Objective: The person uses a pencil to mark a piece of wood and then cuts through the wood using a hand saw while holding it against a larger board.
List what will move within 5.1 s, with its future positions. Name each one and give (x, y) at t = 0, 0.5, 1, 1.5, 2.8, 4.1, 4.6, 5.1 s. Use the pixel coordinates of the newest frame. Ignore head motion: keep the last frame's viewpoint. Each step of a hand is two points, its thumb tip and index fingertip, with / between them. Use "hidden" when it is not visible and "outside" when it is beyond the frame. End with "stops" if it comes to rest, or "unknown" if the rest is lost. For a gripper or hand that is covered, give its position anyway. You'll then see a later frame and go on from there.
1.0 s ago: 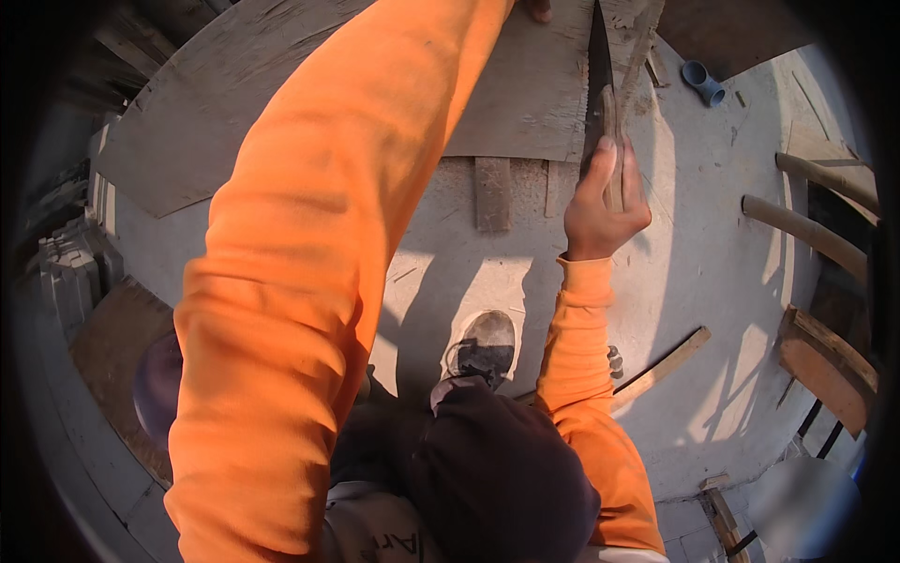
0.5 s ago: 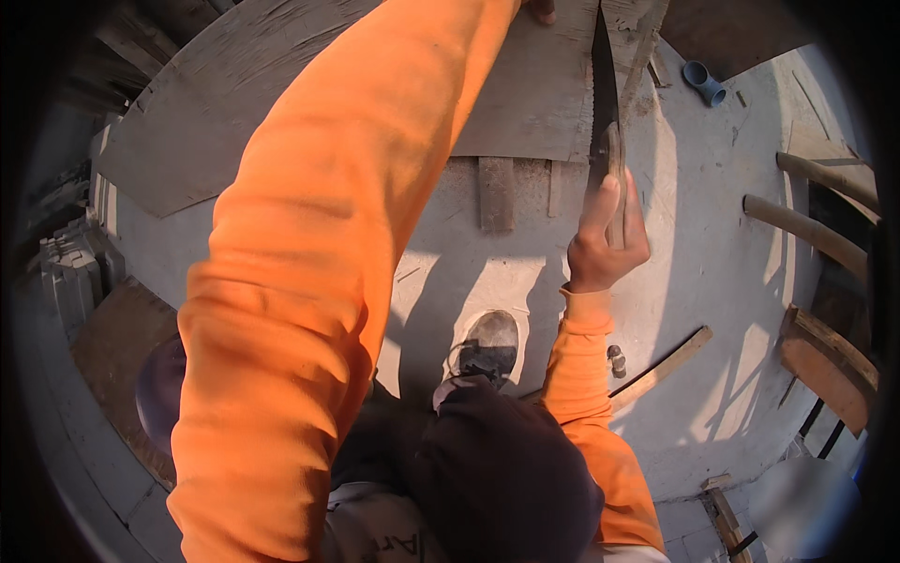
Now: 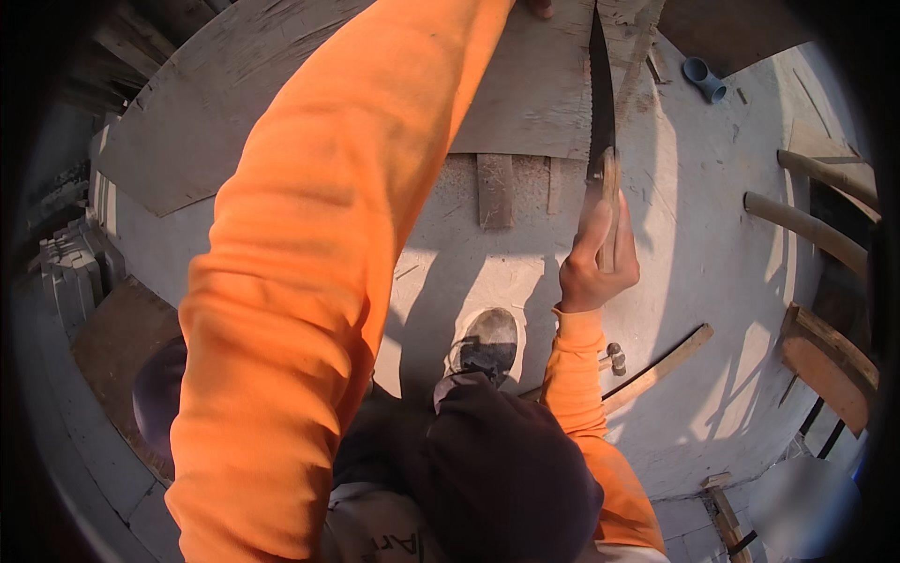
hand saw with wooden handle: (603, 124) (597, 145) (597, 165) (592, 182) (599, 79) (587, 218) (587, 225) (605, 67)
right hand: (611, 200)/(623, 178) (606, 209)/(619, 188) (596, 245)/(609, 222) (584, 265)/(599, 246) (604, 161)/(618, 145) (577, 289)/(588, 268) (580, 311)/(592, 288) (599, 113)/(617, 114)

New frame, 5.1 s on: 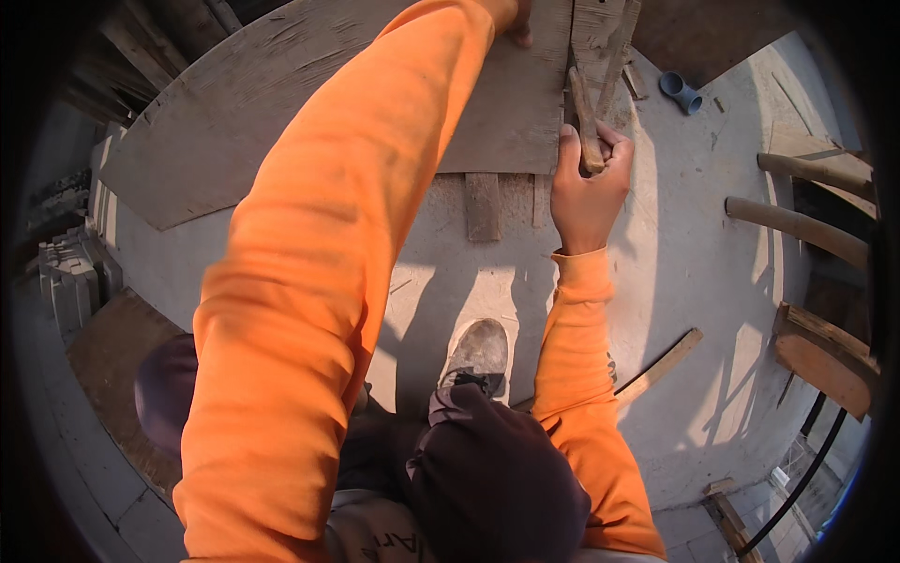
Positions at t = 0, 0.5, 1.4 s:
hand saw with wooden handle: (575, 82) (578, 162) (584, 70)
right hand: (572, 124)/(589, 125) (579, 244)/(579, 259) (588, 126)/(589, 148)

